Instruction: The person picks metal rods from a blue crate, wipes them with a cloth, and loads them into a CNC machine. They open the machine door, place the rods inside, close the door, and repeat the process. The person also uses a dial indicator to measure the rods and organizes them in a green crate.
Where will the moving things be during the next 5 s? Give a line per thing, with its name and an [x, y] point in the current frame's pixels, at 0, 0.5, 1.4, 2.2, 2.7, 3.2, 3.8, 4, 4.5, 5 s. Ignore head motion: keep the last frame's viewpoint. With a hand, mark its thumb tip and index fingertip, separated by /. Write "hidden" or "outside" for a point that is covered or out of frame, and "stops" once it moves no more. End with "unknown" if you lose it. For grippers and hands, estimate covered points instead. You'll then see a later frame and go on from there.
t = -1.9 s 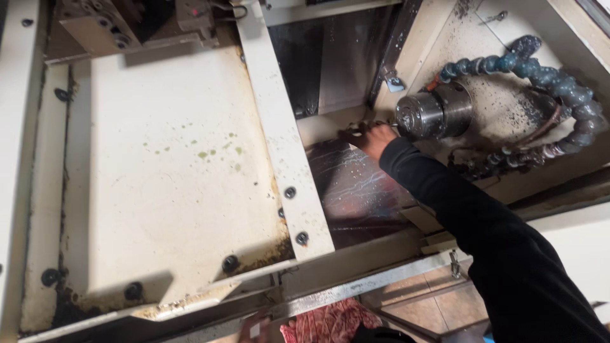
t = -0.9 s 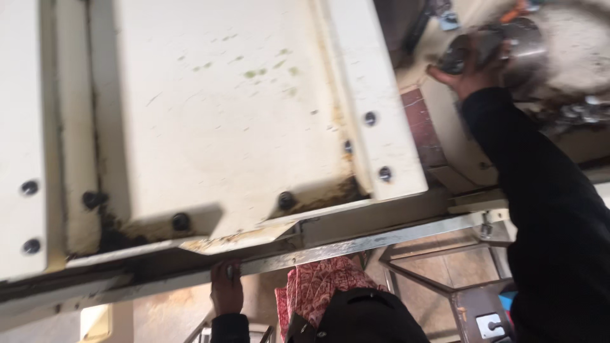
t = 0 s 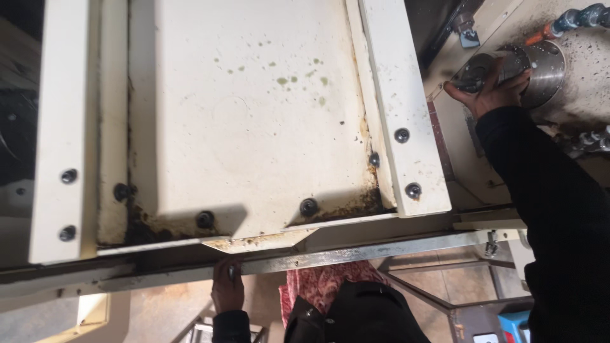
shiny steel rod: hidden hidden hidden outside outside outside [17, 336] [84, 326] [191, 286] [222, 324]
shiny steel rod: hidden hidden hidden outside outside outside [13, 342] [80, 330] [185, 287] [212, 324]
cream machine door with windows and warning labels: outside outside outside hidden hidden hidden [526, 130] [502, 170] [377, 149] [476, 175]
cream machine door with windows and pale handle: hidden hidden hidden outside outside outside outside outside [152, 234] [141, 230]
left hand: [238, 266]/[237, 261] [237, 256]/[237, 250] [230, 247]/[228, 241] outside outside outside [38, 316]/[14, 303] [102, 310]/[96, 289] [216, 279]/[222, 270] [218, 300]/[223, 293]
right hand: [474, 91]/[449, 77] [377, 84]/[376, 74] [439, 85]/[444, 80] [352, 141]/[351, 139] unknown

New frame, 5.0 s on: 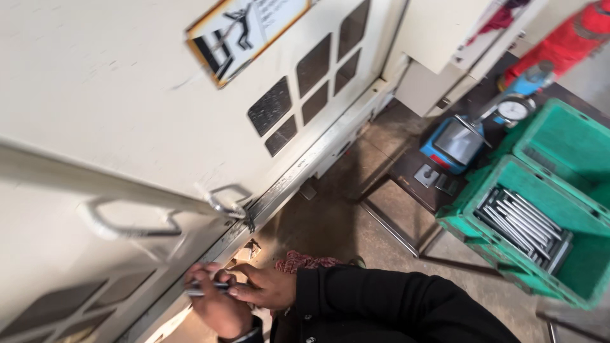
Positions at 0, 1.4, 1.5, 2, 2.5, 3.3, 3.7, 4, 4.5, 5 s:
shiny steel rod: [212, 285] [414, 190] [419, 195] [466, 161] [471, 161] [480, 152] [484, 147] [484, 147] [481, 145] [444, 158]
shiny steel rod: [204, 291] [314, 185] [315, 179] [314, 173] stops
left hand: [195, 271]/[198, 265] [314, 186]/[322, 193] [320, 177]/[324, 182] [314, 174]/[310, 170] stops
right hand: [237, 292]/[236, 268] [406, 194]/[397, 195] [404, 191]/[399, 192] [452, 164]/[459, 163] [452, 164]/[461, 163] [460, 155]/[468, 156] [463, 153]/[471, 154] [463, 153]/[470, 152] [462, 147]/[478, 144] [435, 148]/[439, 143]

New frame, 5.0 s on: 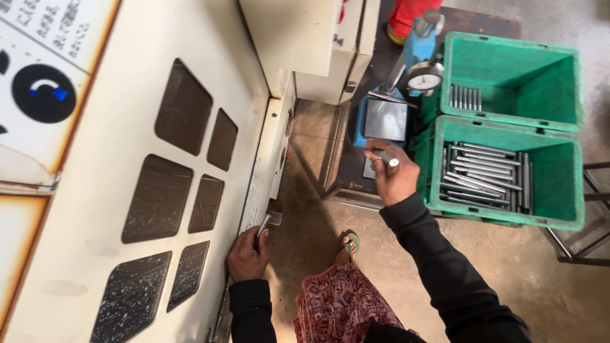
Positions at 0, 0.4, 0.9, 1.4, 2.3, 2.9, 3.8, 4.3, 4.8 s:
shiny steel rod: [385, 158] [362, 190] [321, 240] [334, 258] [385, 156] [406, 123] [411, 105] [409, 106] [417, 164]
shiny steel rod: [262, 228] [259, 228] [314, 255] [320, 284] [247, 267] [241, 261] stops
left hand: [265, 230]/[259, 228] [260, 229]/[254, 227] [322, 254]/[313, 238] [331, 269]/[320, 249] [255, 255]/[261, 251] [248, 256]/[249, 252] stops
right hand: [371, 152]/[372, 145] [359, 204]/[349, 199] [316, 260]/[315, 258] [316, 268]/[316, 258] [376, 162]/[375, 161] [392, 133]/[398, 127] [396, 118]/[400, 114] [394, 119]/[401, 112] [411, 162]/[405, 160]

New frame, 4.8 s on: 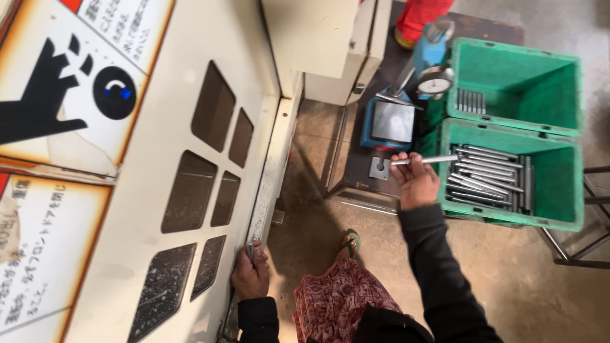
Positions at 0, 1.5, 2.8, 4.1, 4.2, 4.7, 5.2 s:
shiny steel rod: [424, 160] [427, 222] [391, 220] [382, 202] [381, 203] [372, 216] [402, 161]
shiny steel rod: [252, 253] [438, 225] [415, 197] [386, 199] [382, 199] [374, 192] [409, 157]
flat notched metal snap gauge: [379, 168] [379, 168] [356, 213] [360, 226] [362, 225] [374, 214] [367, 184]
left hand: [257, 248]/[258, 244] [364, 172]/[339, 191] [342, 205]/[356, 203] [343, 218]/[359, 214] [344, 215]/[360, 213] [357, 204]/[374, 205] [365, 185]/[362, 182]
right hand: [418, 158]/[412, 156] [433, 224]/[423, 234] [405, 215]/[408, 224] [390, 213]/[376, 202] [391, 211]/[366, 196] [386, 213]/[380, 199] [409, 170]/[403, 180]

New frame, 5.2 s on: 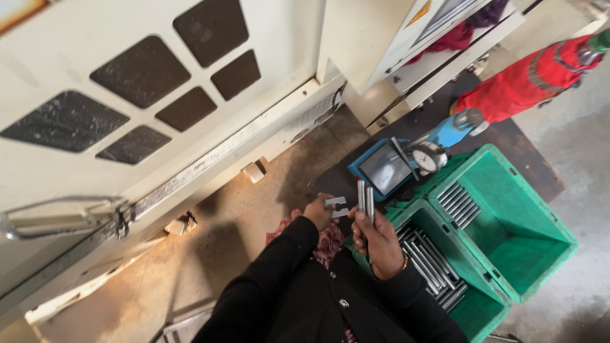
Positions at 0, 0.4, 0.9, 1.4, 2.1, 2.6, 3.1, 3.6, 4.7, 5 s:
shiny steel rod: [362, 205] [345, 216] [326, 256] [320, 243] [304, 225] [299, 223] [316, 235] [318, 235] [481, 230] [473, 235]
shiny steel rod: [370, 207] [354, 215] [341, 242] [331, 235] [321, 212] [318, 212] [328, 221] [326, 223] [483, 233] [474, 239]
flat notched metal snap gauge: [336, 207] [339, 203] [343, 199] [347, 193] stops
left hand: [332, 205]/[333, 201] [343, 226]/[355, 209] [330, 251]/[343, 232] [326, 244]/[337, 230] [273, 205]/[299, 180] [289, 208]/[302, 182] [288, 197]/[306, 198] [293, 197]/[306, 199] [296, 222]/[307, 212] [297, 229]/[304, 218]
right hand: [360, 216]/[351, 220] [347, 228]/[338, 222] [311, 245]/[302, 223] [317, 245]/[315, 232] [334, 238]/[318, 237] [329, 237]/[313, 239] [319, 251]/[333, 220] [320, 256]/[332, 218] [474, 241]/[476, 245] [458, 242]/[466, 245]

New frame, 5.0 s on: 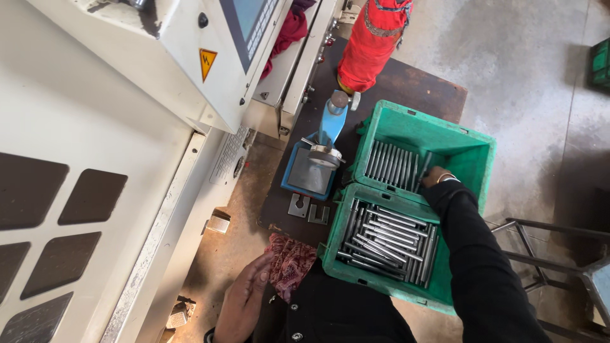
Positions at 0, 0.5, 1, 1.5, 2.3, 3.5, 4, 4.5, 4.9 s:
left hand: [266, 271]/[269, 255] [252, 317]/[247, 296] [256, 341]/[249, 318] outside/[243, 331] outside outside outside outside outside
right hand: [416, 180]/[425, 178] [419, 165]/[423, 139] [417, 163]/[407, 143] [405, 157]/[389, 137] [318, 264]/[314, 249] [296, 244]/[298, 233] [310, 225]/[316, 216] [312, 245]/[312, 235] [310, 248]/[309, 236]

